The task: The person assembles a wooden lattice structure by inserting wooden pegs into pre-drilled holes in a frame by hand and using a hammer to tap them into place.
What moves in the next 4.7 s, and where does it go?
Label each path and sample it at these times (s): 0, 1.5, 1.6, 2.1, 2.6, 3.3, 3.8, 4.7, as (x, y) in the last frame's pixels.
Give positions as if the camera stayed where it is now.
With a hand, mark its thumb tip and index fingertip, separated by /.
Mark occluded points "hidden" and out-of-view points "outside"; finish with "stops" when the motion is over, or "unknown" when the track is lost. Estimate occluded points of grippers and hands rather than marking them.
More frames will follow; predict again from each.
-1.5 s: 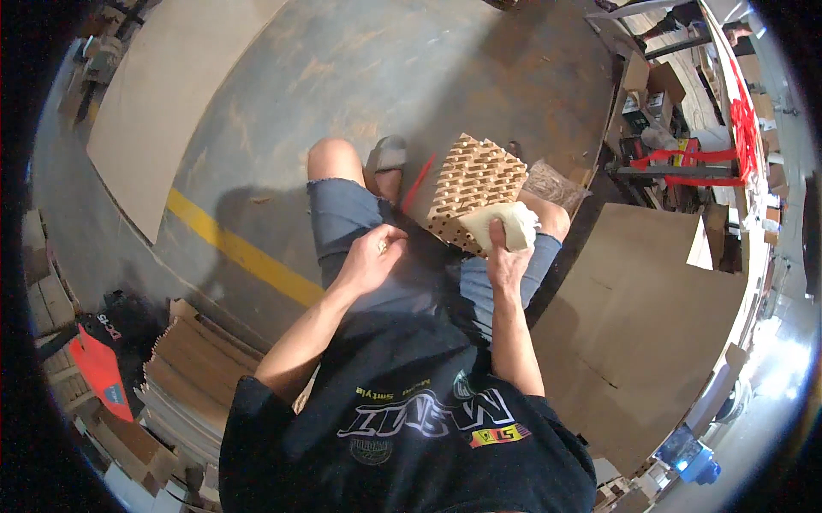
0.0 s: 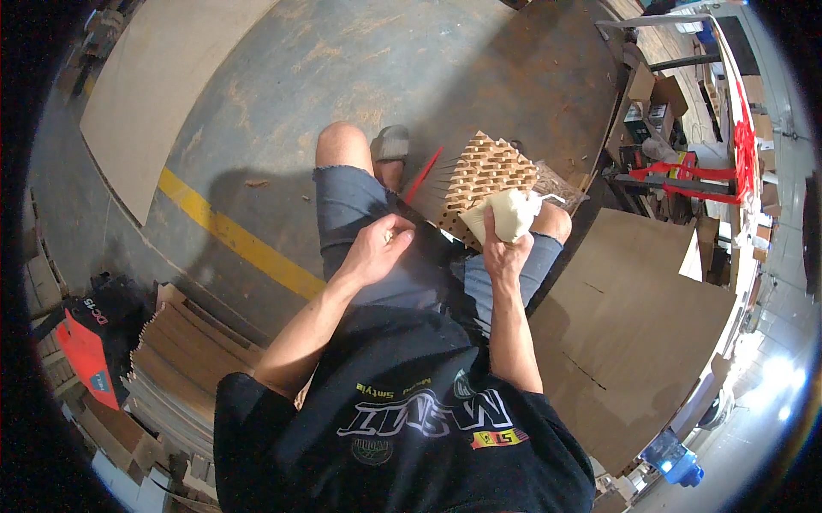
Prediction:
white glue piping bag: (502, 215) (513, 247) (515, 247) (478, 250) (534, 255) (488, 221) (481, 221) (526, 230)
handful of wooden pegs: (388, 236) (470, 271) (470, 275) hidden hidden (382, 234) stops
left hand: (409, 233)/(409, 228) (504, 278)/(496, 250) (502, 275)/(501, 250) (490, 281)/(485, 260) (443, 269)/(445, 256) (398, 220)/(397, 213) stops
right hand: (488, 211)/(497, 202) (544, 252)/(515, 208) (542, 254)/(508, 206) (520, 264)/(458, 225) (543, 253)/(548, 216) (475, 218)/(494, 198) (467, 218)/(484, 199) (544, 222)/(530, 198)

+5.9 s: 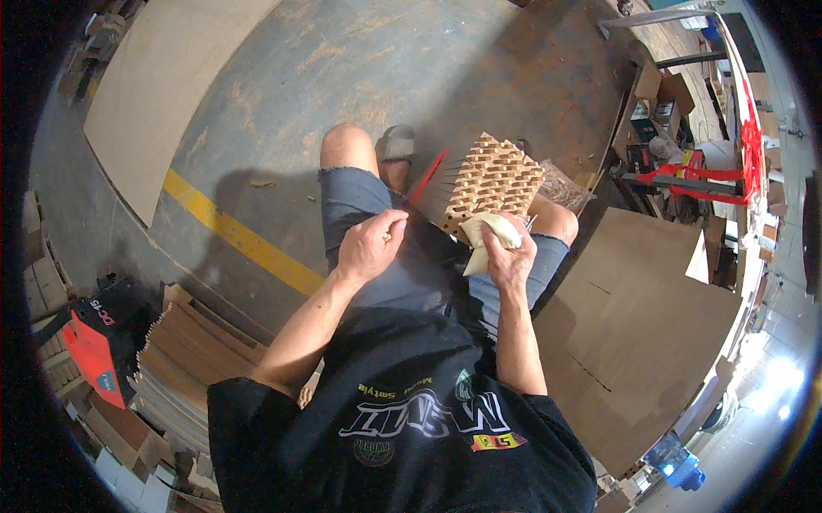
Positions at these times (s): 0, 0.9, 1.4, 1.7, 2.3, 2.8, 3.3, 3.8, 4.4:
white glue piping bag: (491, 236) (487, 232) (481, 228) (502, 235) (540, 266) (520, 250) (490, 241) (484, 241) (493, 240)
handful of wooden pegs: (387, 236) (387, 236) (387, 236) (387, 235) (395, 225) (403, 216) (412, 220) (414, 220) hidden
left hand: (402, 222)/(401, 214) (402, 222)/(401, 213) (403, 221)/(401, 213) (401, 221)/(400, 211) (430, 235)/(452, 212) (424, 210)/(408, 211) (433, 215)/(417, 213) (440, 219)/(419, 213) (440, 217)/(419, 214)
right hand: (486, 227)/(492, 216) (485, 222)/(491, 210) (476, 220)/(483, 208) (503, 223)/(506, 211) (570, 254)/(549, 223) (538, 244)/(532, 219) (477, 241)/(493, 219) (468, 242)/(483, 222) (479, 239)/(495, 218)

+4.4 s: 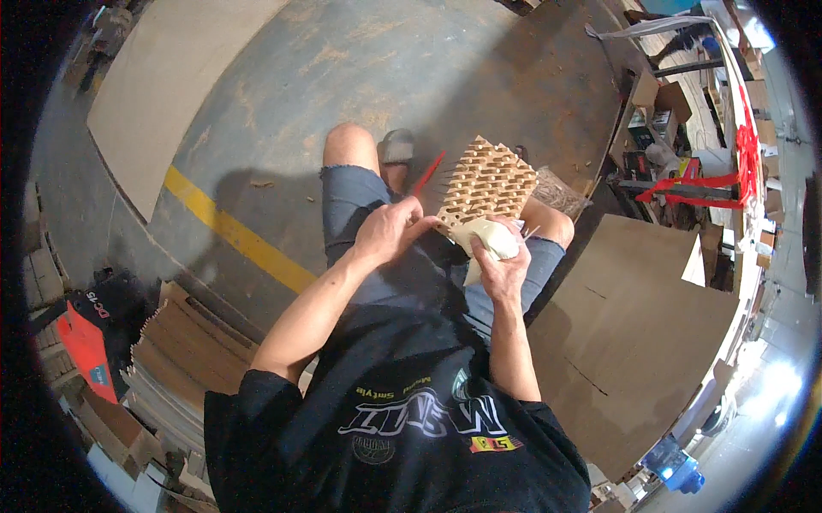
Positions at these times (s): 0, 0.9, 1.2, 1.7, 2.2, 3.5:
white glue piping bag: (487, 241) (474, 238) (536, 261) (517, 262) (554, 273) hidden
left hand: (435, 218)/(415, 215) (432, 214)/(416, 213) (429, 217)/(417, 221) (504, 275)/(512, 261) (511, 266)/(514, 253) (556, 221)/(554, 214)
right hand: (473, 240)/(489, 219) (462, 234)/(474, 221) (569, 254)/(551, 218) (520, 283)/(534, 233) (539, 284)/(554, 265) (549, 237)/(545, 234)

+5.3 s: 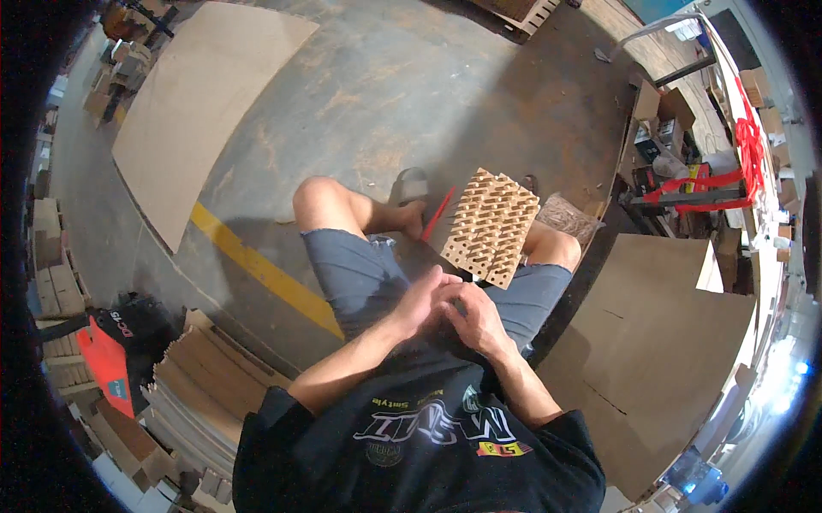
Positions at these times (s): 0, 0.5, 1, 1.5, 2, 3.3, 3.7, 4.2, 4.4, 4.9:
left hand: (436, 263)/(461, 282) (430, 256)/(448, 269) (431, 252)/(450, 266) (438, 259)/(468, 279) (448, 271)/(464, 275) (446, 270)/(461, 275) (440, 253)/(460, 257) (446, 262)/(461, 262) (444, 252)/(462, 267) (439, 259)/(468, 278)
right hand: (438, 310)/(439, 300) (474, 257)/(473, 252) (462, 245)/(461, 241) (453, 294)/(452, 280) (454, 296)/(451, 286) (450, 294)/(452, 281) (471, 257)/(474, 251) (463, 257)/(464, 252) (465, 255)/(465, 249) (444, 304)/(444, 292)

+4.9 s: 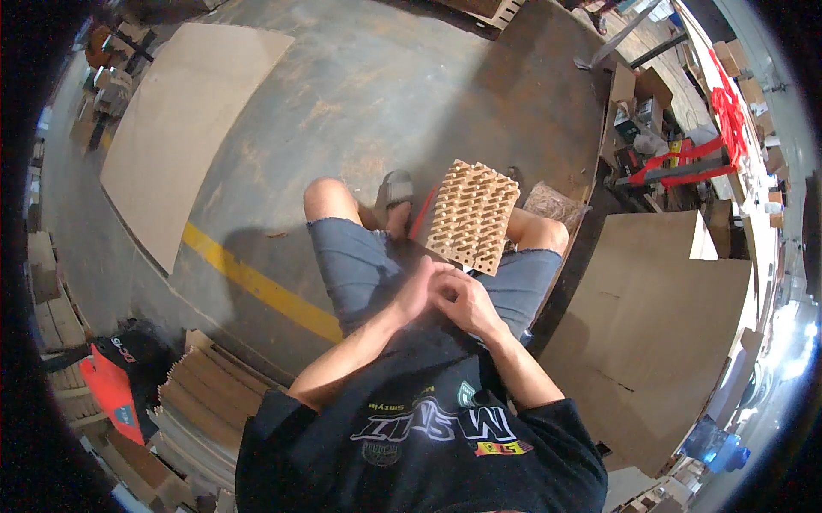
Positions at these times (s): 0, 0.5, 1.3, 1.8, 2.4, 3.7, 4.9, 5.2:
left hand: (425, 253)/(457, 270) (412, 245)/(445, 263) (421, 239)/(438, 266) (432, 244)/(422, 252) (424, 236)/(421, 237) (414, 242)/(431, 267) (415, 255)/(440, 269) (403, 252)/(420, 254)
right hand: (434, 296)/(433, 285) (448, 246)/(450, 240) (438, 247)/(441, 244) (450, 252)/(451, 245) (440, 253)/(439, 244) (452, 258)/(456, 251) (427, 301)/(424, 283) (437, 279)/(437, 270)

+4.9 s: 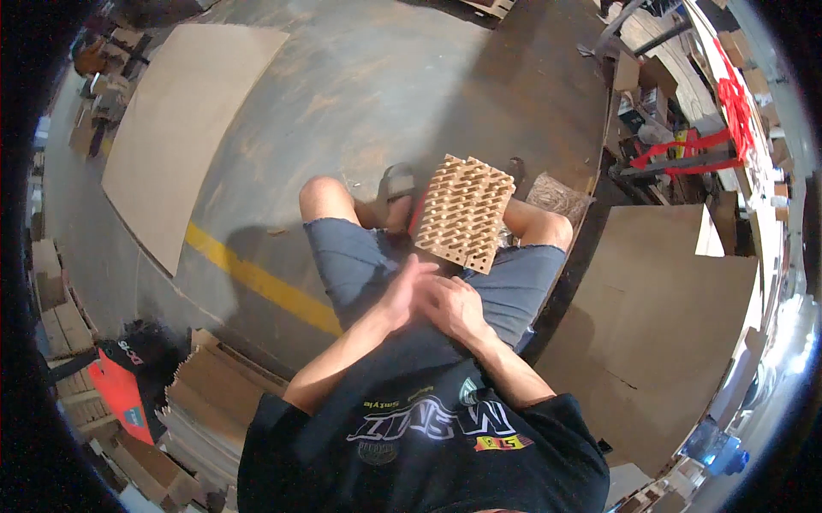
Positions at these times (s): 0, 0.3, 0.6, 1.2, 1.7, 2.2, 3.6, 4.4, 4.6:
bundle of drilled wooden boards tied with red strap: (465, 213) (465, 213) (465, 213) (465, 213) (465, 213) (465, 213) (478, 213) (480, 194) (495, 192)
left hand: (412, 253)/(439, 266) (399, 250)/(418, 251) (420, 258)/(418, 230) (434, 257)/(430, 237) (424, 244)/(417, 223) (424, 237)/(416, 224) (419, 173)/(404, 160) (412, 201)/(397, 192) (428, 193)/(413, 179)
right hand: (424, 299)/(421, 281) (434, 278)/(434, 268) (434, 247)/(438, 243) (430, 258)/(427, 244) (444, 250)/(442, 242) (506, 224)/(505, 213) (514, 284)/(512, 285) (480, 263)/(478, 268) (496, 286)/(491, 291)

